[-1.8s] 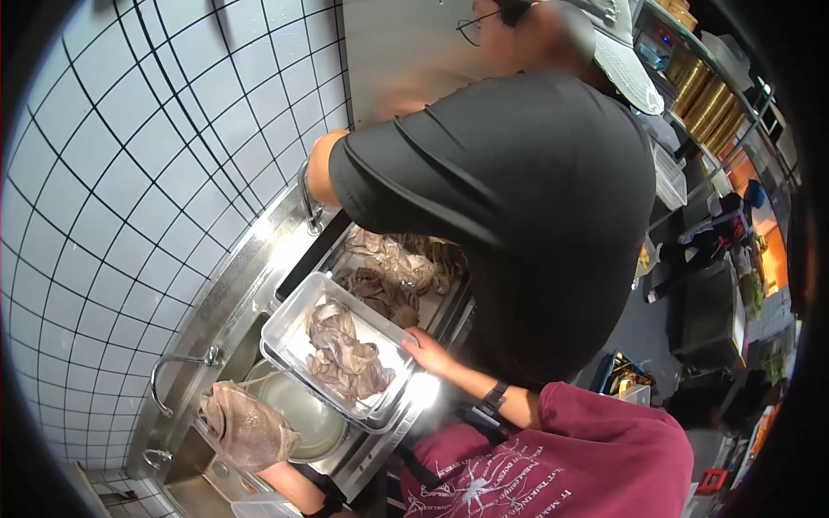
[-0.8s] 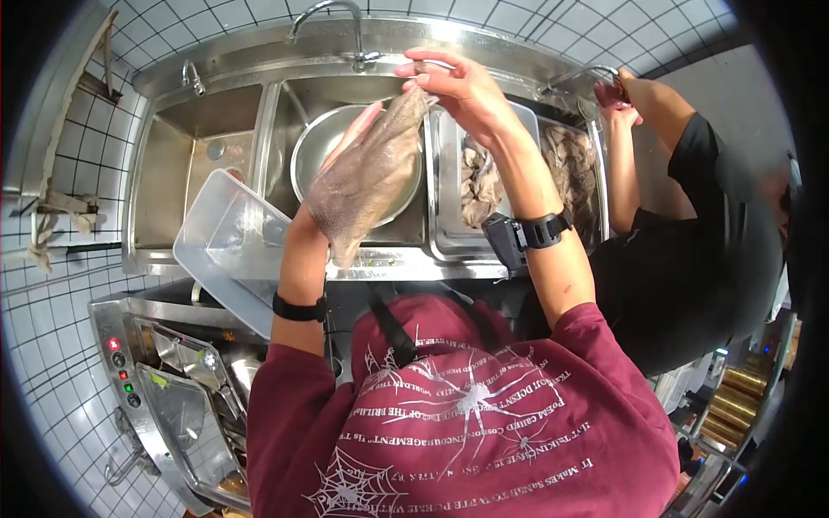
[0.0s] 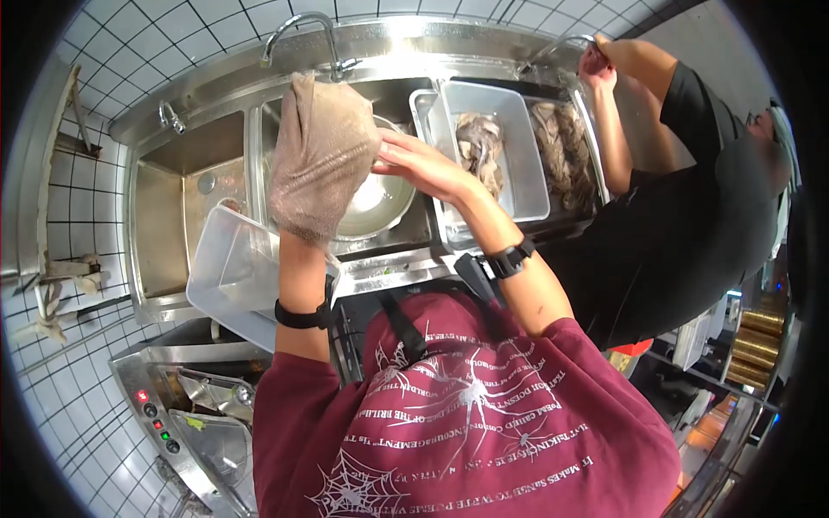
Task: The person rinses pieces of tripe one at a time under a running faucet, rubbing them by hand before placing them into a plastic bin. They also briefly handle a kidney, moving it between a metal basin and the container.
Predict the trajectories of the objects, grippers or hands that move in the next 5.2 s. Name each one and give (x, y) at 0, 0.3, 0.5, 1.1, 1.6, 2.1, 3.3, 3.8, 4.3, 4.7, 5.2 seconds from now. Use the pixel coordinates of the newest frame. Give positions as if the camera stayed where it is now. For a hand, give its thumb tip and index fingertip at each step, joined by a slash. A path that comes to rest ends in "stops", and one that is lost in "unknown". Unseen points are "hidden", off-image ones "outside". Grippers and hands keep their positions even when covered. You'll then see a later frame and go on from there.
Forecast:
piece of tripe: (321, 155) (365, 144) (424, 124) (491, 144) stops
piece of tripe: hidden hidden hidden hidden (527, 135) (562, 131) (564, 142) stops
left hand: (353, 153)/(323, 112) (324, 130)/(337, 117) (371, 131)/(376, 90) (475, 137)/(471, 124) (500, 183)/(503, 177) (549, 144)/(546, 142) (560, 130)/(564, 138) (560, 129)/(566, 131) (569, 128)/(572, 127) (567, 130)/(568, 129) (566, 132)/(566, 132)
right hand: (378, 145)/(357, 135) (430, 115)/(418, 116) (483, 101)/(467, 92) (531, 179)/(526, 169) (527, 148)/(534, 134) (570, 131)/(570, 139) (572, 150)/(577, 150) (562, 155)/(572, 152) (559, 157)/(565, 159) (559, 158)/(560, 161) (558, 159)/(558, 162)

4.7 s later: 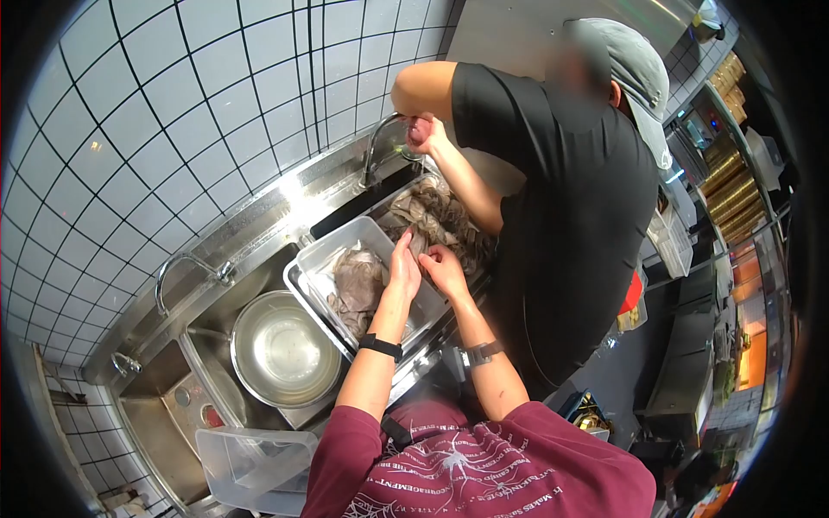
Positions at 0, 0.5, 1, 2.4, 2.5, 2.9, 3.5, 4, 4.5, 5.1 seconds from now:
piece of tripe: (418, 242) (420, 245) (418, 247) (422, 253) (423, 253) (431, 258) (376, 263) (275, 314) (216, 373) (183, 355)
chrome gooseneck faucet: (176, 256) (176, 256) (176, 256) (176, 256) (176, 256) (176, 256) (176, 256) (176, 256) (174, 259) (194, 250)
left hand: (408, 234)/(415, 225) (409, 236)/(415, 228) (408, 238)/(416, 229) (411, 243)/(422, 235) (410, 242)/(422, 235) (419, 251)/(426, 244) (362, 269)/(378, 260) (255, 303)/(259, 272) (233, 381)/(228, 366) (179, 343)/(179, 337)
right hand: (421, 257)/(425, 256) (421, 258)/(424, 257) (421, 260)/(423, 257) (425, 256)/(428, 249) (425, 256)/(429, 248) (440, 241)/(434, 230) (371, 312)/(358, 297) (381, 307)/(370, 302) (229, 269)/(229, 263) (242, 269)/(241, 264)

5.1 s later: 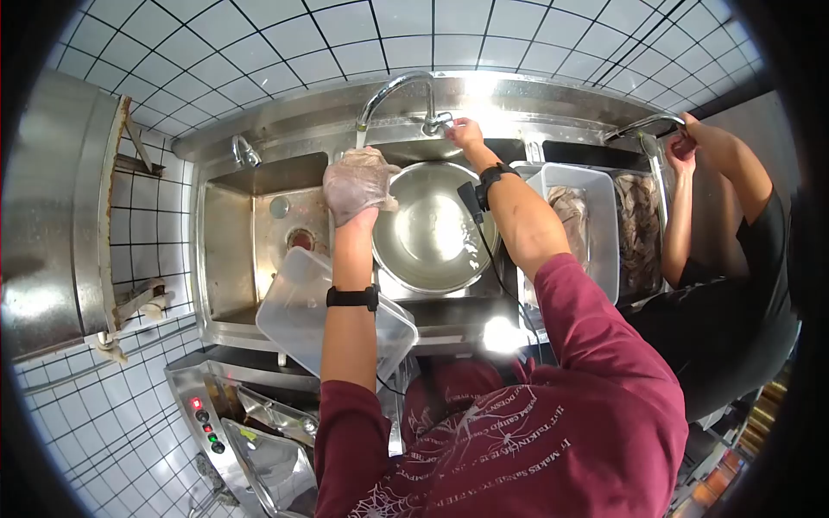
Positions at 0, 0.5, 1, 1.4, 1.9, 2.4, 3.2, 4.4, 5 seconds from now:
piece of tripe: (359, 184) (358, 185) (405, 183) (385, 169) (371, 175) (372, 171) (371, 171) (393, 159) (399, 147)
left hand: (360, 168)/(367, 161) (380, 169)/(376, 164) (405, 148)/(415, 155) (393, 150)/(404, 145) (353, 161)/(371, 156) (370, 167)/(368, 147) (380, 145)/(396, 140) (377, 165)/(390, 158) (363, 145)/(375, 144)
right hand: (451, 129)/(451, 123) (377, 116)/(368, 106) (423, 168)/(420, 146) (421, 172)/(419, 151) (407, 133)/(405, 138) (399, 127)/(395, 119) (376, 230)/(361, 222) (411, 129)/(403, 119) (422, 128)/(422, 110)

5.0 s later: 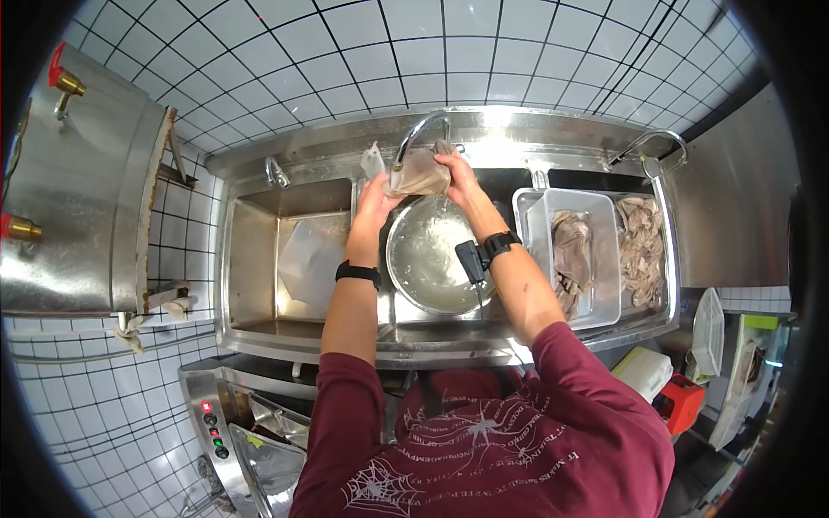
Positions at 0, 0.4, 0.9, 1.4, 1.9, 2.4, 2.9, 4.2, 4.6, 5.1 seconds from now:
piece of tripe: (416, 174) (422, 169) (391, 172) (429, 180) (390, 187) (439, 183) (443, 184) (385, 194) (404, 214) (461, 242)
left hand: (384, 171)/(395, 170) (387, 187)/(386, 170) (371, 186)/(363, 171) (395, 199)/(397, 198) (371, 202)/(356, 189) (398, 204)/(404, 201) (397, 194)/(413, 185) (336, 210)/(333, 201) (394, 235)/(410, 236) (474, 222)/(469, 203)
right hand: (435, 157)/(436, 141) (440, 152)/(442, 136) (410, 150)/(413, 141) (428, 161)/(426, 145) (407, 171)/(411, 162) (444, 173)/(430, 155) (435, 169)/(422, 159) (414, 171)/(406, 171) (422, 221)/(408, 219) (542, 281)/(532, 267)

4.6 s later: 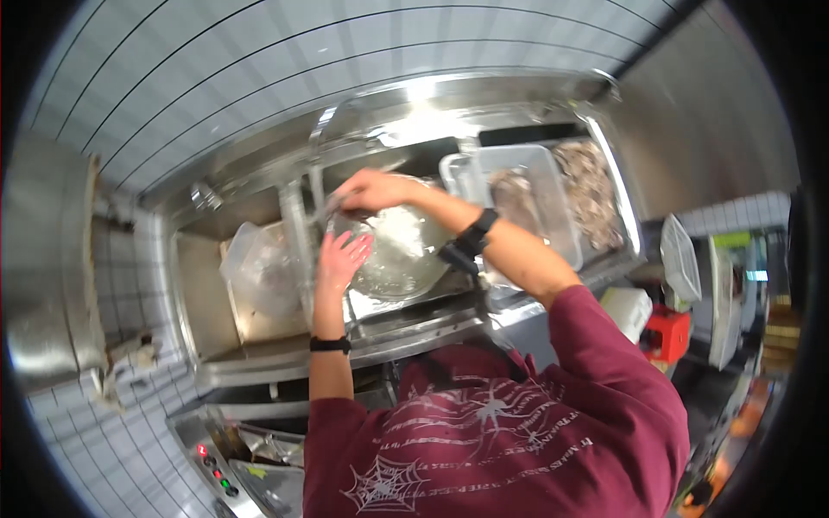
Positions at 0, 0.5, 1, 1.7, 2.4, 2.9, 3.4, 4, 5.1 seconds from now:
piece of tripe: (333, 207) (395, 222) (518, 225) stops
piece of tripe: hidden hidden (593, 181) (607, 164) (618, 179) (598, 166) (631, 191) (634, 231) (637, 183)
chrome gooseneck faucet: (324, 119) (324, 119) (324, 119) (324, 119) (324, 119) (324, 119) (324, 119) (331, 104) (306, 112)
chrome gooseneck faucet: (596, 74) (596, 74) (596, 74) (596, 74) (596, 74) (596, 74) (596, 74) (596, 74) (572, 86)
left hand: (329, 231)/(346, 229) (399, 197)/(392, 179) (537, 241)/(529, 228) (587, 195)/(580, 191) (611, 174)/(605, 176) (585, 171)/(577, 166) (387, 160)/(388, 161) (371, 129)/(378, 133) (562, 128)/(560, 110)
right hand: (348, 209)/(334, 211) (486, 242)/(472, 230) (591, 185)/(588, 177) (607, 167)/(605, 156) (632, 171)/(629, 174) (613, 151)/(613, 162) (634, 182)/(626, 187) (644, 222)/(638, 223) (634, 168)/(626, 160)

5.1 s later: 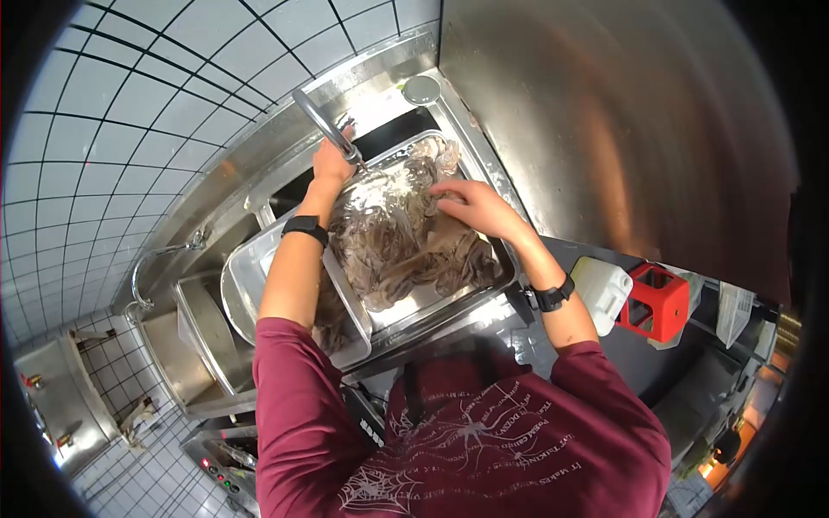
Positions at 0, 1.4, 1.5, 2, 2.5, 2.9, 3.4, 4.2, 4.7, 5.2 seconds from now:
piece of tripe: (451, 229) (389, 163) (389, 161) (365, 178) (357, 184) (340, 190) (386, 172) (391, 215) (310, 291) (290, 290)
left hand: (353, 153)/(350, 125) (361, 181)/(363, 165) (364, 180)/(369, 167) (347, 201)/(328, 199) (322, 191)/(310, 198) (312, 196)/(297, 218) (364, 165)/(364, 158) (381, 210)/(390, 202) (279, 274)/(292, 274) (273, 280)/(259, 273)
right hand: (440, 204)/(431, 188) (360, 149)/(346, 147) (360, 148)/(346, 147) (365, 153)/(379, 154) (371, 162)/(380, 161) (364, 145)/(368, 157) (398, 155)/(391, 155) (391, 205)/(372, 195) (351, 246)/(337, 227) (416, 262)/(413, 253)

